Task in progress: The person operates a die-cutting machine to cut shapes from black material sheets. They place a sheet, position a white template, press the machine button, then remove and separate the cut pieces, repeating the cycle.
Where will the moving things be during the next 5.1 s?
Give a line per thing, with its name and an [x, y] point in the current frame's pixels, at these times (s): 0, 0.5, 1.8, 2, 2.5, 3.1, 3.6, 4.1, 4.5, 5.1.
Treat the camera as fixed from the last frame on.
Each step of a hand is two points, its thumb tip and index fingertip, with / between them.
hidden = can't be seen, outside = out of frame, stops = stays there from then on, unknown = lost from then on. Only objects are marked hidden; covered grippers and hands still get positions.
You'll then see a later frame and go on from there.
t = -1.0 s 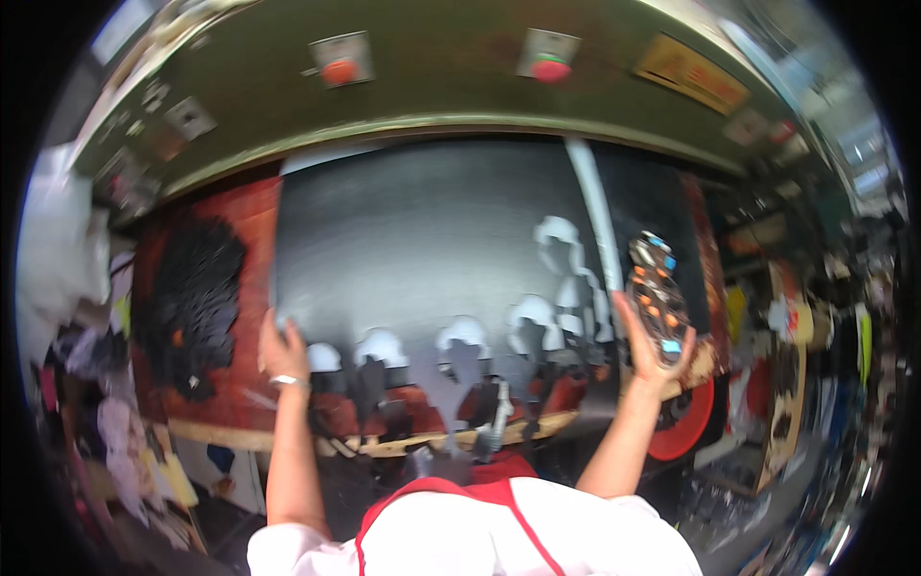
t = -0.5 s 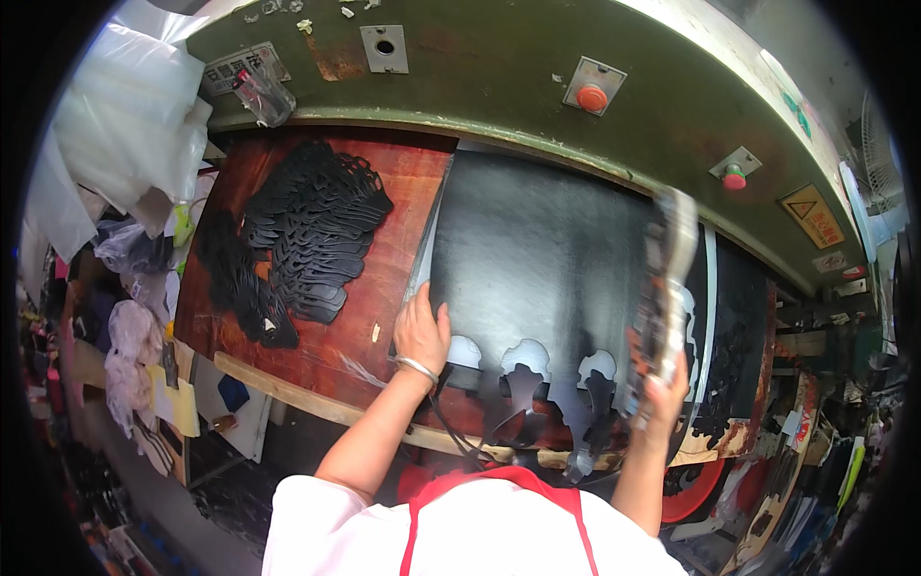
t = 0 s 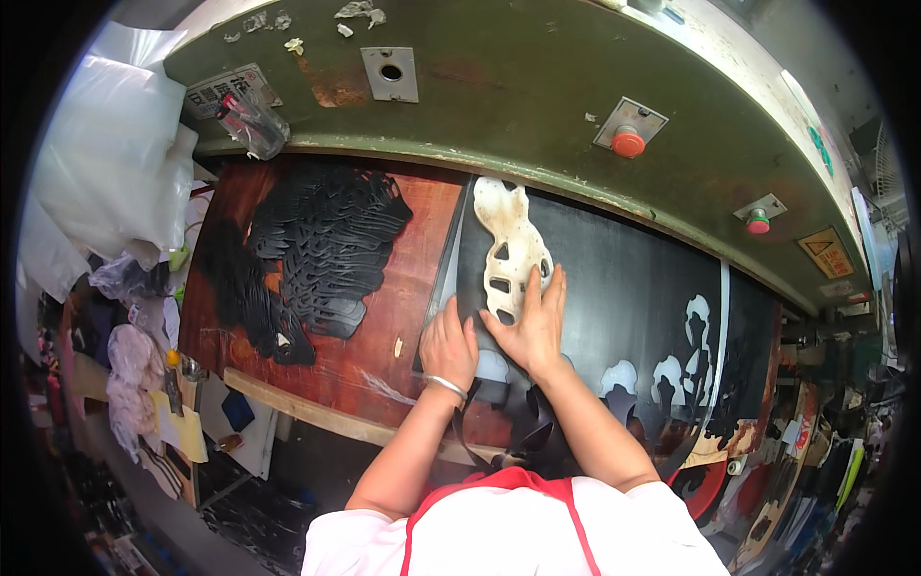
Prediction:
white cutting die template: [511, 248] [522, 220] [501, 251] [507, 261] [637, 297] [579, 252] hidden hidden hidden hidden
black material sheet: [590, 310] [595, 250] [596, 308] [596, 308] [596, 308] [592, 302] [596, 251] [571, 247] stops
red-brown sliding cutting board: [389, 317] [402, 249] [426, 331] [426, 331] [426, 331] [407, 286] [391, 215] [383, 226] stops
left hand: [467, 322]/[451, 296] [465, 299]/[450, 298] [470, 303]/[469, 277] [467, 328]/[468, 303] [465, 346]/[466, 319] [473, 264]/[477, 248] [464, 241]/[448, 241] [475, 249]/[463, 241] [480, 398]/[469, 366] [380, 458]/[384, 451]
right hand: [494, 316]/[540, 268] [750, 219]/[782, 232] [488, 320]/[521, 261] [495, 339]/[533, 281] [613, 370]/[652, 328] [591, 277]/[642, 239] [725, 215]/[771, 234] [599, 317]/[606, 295] [584, 302]/[606, 280] [421, 287]/[429, 248]

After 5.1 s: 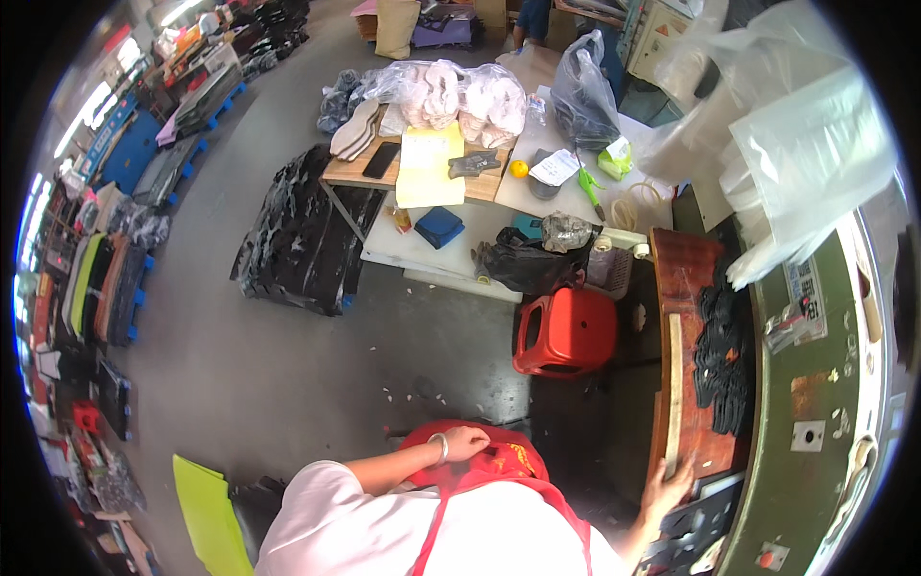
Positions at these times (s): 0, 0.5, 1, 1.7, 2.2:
black smartphone: [381, 160] [381, 160] [381, 160] [384, 164] [430, 131]
left hand: [486, 444]/[486, 442] [512, 369]/[512, 369] [459, 248]/[457, 254] [395, 185]/[378, 168] [425, 137]/[440, 143]
right hand: [666, 465]/[691, 461] [662, 458]/[668, 464] [650, 343]/[674, 346] [550, 245]/[562, 242] [563, 260]/[574, 251]

